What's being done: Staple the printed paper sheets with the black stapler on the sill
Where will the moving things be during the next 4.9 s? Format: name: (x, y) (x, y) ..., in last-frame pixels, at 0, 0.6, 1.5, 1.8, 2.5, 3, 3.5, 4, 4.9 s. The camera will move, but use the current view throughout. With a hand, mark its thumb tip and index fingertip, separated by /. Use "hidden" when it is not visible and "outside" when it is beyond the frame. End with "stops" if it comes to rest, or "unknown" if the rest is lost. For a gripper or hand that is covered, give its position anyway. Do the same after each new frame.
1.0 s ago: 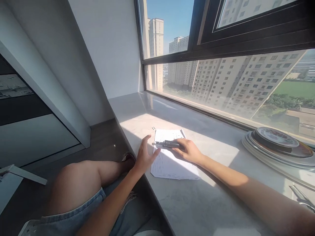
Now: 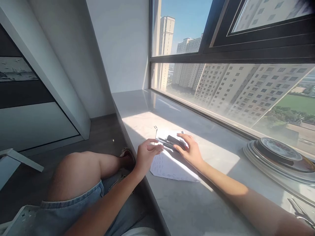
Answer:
black stapler: (175, 143) (176, 143) (176, 143) (176, 143) (171, 143) (172, 143) (172, 142) (172, 141) (185, 137)
strip of staples: hidden (171, 147) (190, 133) stops
left hand: (164, 144)/(159, 143) (174, 148)/(170, 147) (152, 132)/(155, 133) (153, 134)/(155, 134) (159, 138)/(160, 140) (163, 140)/(164, 142) (164, 140)/(164, 141) (159, 142)/(162, 137) (166, 148)/(168, 143)

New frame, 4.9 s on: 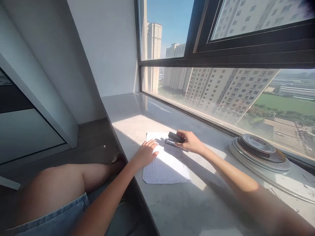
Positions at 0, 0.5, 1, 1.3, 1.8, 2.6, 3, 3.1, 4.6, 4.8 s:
black stapler: (175, 139) (190, 146) (192, 153) (190, 155) (183, 156) (186, 137) (168, 148) (178, 151) (165, 157) (165, 157)
left hand: (158, 151)/(160, 145) (157, 151)/(158, 145) (156, 150)/(157, 145) (165, 159)/(166, 153) (170, 171)/(170, 157) (170, 172)/(173, 164) (145, 150)/(147, 150) (141, 151)/(144, 149) (135, 153)/(143, 151) (150, 162)/(155, 155)
right hand: (176, 144)/(181, 141) (192, 149)/(190, 146) (192, 159)/(190, 149) (189, 161)/(189, 150) (170, 144)/(172, 149) (182, 142)/(183, 141) (169, 154)/(173, 153) (174, 156)/(180, 154) (162, 138)/(164, 132) (167, 137)/(167, 132)

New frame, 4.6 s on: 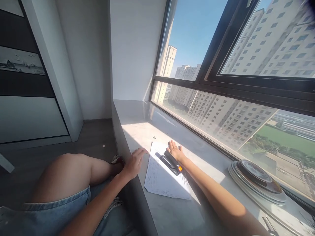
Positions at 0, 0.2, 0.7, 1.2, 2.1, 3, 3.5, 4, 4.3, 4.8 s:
black stapler: (171, 163) (171, 163) (178, 161) (180, 163) (177, 155) (173, 164) (175, 167) (172, 165) (173, 165) (173, 160)
left hand: (143, 156)/(150, 155) (155, 167)/(160, 162) (157, 170)/(161, 163) (156, 170)/(159, 160) (164, 167)/(165, 155) (163, 168)/(163, 156) (165, 169)/(163, 155) (161, 166)/(161, 155) (162, 167)/(160, 153) (158, 146)/(160, 146)
right hand: (167, 148)/(169, 142) (172, 148)/(172, 143) (178, 162)/(179, 159) (176, 165)/(175, 162) (184, 161)/(177, 164) (182, 162)/(178, 165) (182, 165)/(178, 165) (180, 164)/(178, 166) (179, 163)/(175, 161) (182, 169)/(175, 161)

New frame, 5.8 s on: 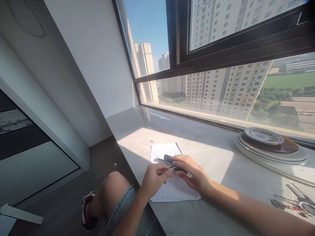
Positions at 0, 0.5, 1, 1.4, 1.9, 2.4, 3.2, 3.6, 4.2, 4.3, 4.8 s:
black stapler: (170, 162) (175, 164) (175, 164) (175, 164) (175, 164) (171, 162) (173, 161) (175, 161) (166, 168) (156, 174) (156, 174)
strip of staples: (171, 170) (180, 151) (184, 146) (187, 144) (179, 139) (179, 139) (179, 139) (179, 139) (179, 139) (179, 139) hidden
left hand: (174, 169)/(174, 171) (153, 148)/(154, 153) (153, 145)/(155, 143) (147, 148)/(150, 149) (153, 154)/(158, 153) (160, 161)/(164, 161) (162, 166)/(159, 153) (170, 169)/(168, 153) (150, 162)/(154, 157) (150, 162)/(154, 157) (142, 161)/(147, 156)
right hand: (177, 171)/(172, 163) (185, 154)/(183, 157) (189, 149)/(186, 144) (190, 151)/(187, 149) (181, 145)/(181, 148) (175, 165)/(176, 164) (176, 166)/(175, 163) (176, 165)/(176, 164) (190, 161)/(189, 158) (189, 145)/(188, 146) (162, 147)/(164, 141)

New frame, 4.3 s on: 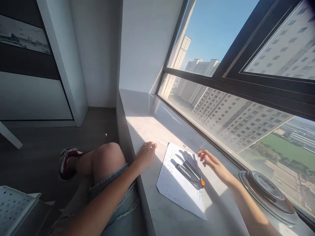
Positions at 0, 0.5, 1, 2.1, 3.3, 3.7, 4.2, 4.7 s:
black stapler: (191, 174) (191, 174) (191, 174) (191, 174) (215, 162) (218, 176) (232, 188) (225, 187)
printed paper sheets: (181, 180) (181, 180) (153, 168) (166, 171) (177, 172) stops
strip of staples: (185, 146) hidden hidden (158, 134) stops
left hand: (152, 152)/(157, 149) (146, 147)/(153, 145) (139, 151)/(145, 146) (145, 166)/(151, 160) (164, 173)/(167, 163) (163, 173)/(167, 164) (164, 173)/(167, 163) (185, 195)/(190, 186)
right hand: (199, 157)/(194, 156) (166, 144)/(168, 139) (153, 140)/(154, 135) (160, 143)/(160, 135) (193, 161)/(193, 155) (203, 175)/(201, 172) (196, 185)/(204, 184) (190, 159)/(194, 173)

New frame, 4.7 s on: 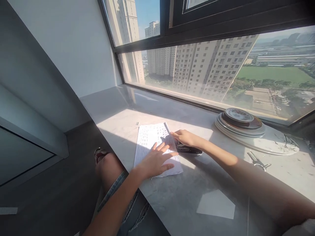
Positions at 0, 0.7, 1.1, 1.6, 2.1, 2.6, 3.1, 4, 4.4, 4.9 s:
black stapler: (188, 147) (188, 147) (189, 148) (189, 148) (189, 149) (188, 150) (187, 144) (171, 140) (165, 143) (165, 146)
left hand: (175, 165)/(179, 154) (175, 171)/(180, 154) (178, 171)/(182, 154) (179, 170)/(181, 153) (181, 171)/(183, 154) (183, 170)/(184, 157) (181, 167)/(181, 149) (153, 149)/(154, 141) (155, 150)/(152, 139) (156, 153)/(149, 138)
right hand: (169, 131)/(178, 142) (174, 135)/(179, 141) (174, 136)/(179, 140) (174, 136)/(177, 141) (174, 136)/(177, 141) (169, 137)/(173, 142) (172, 129)/(178, 137) (162, 142)/(166, 140) (157, 147)/(157, 142) (170, 154)/(161, 148)

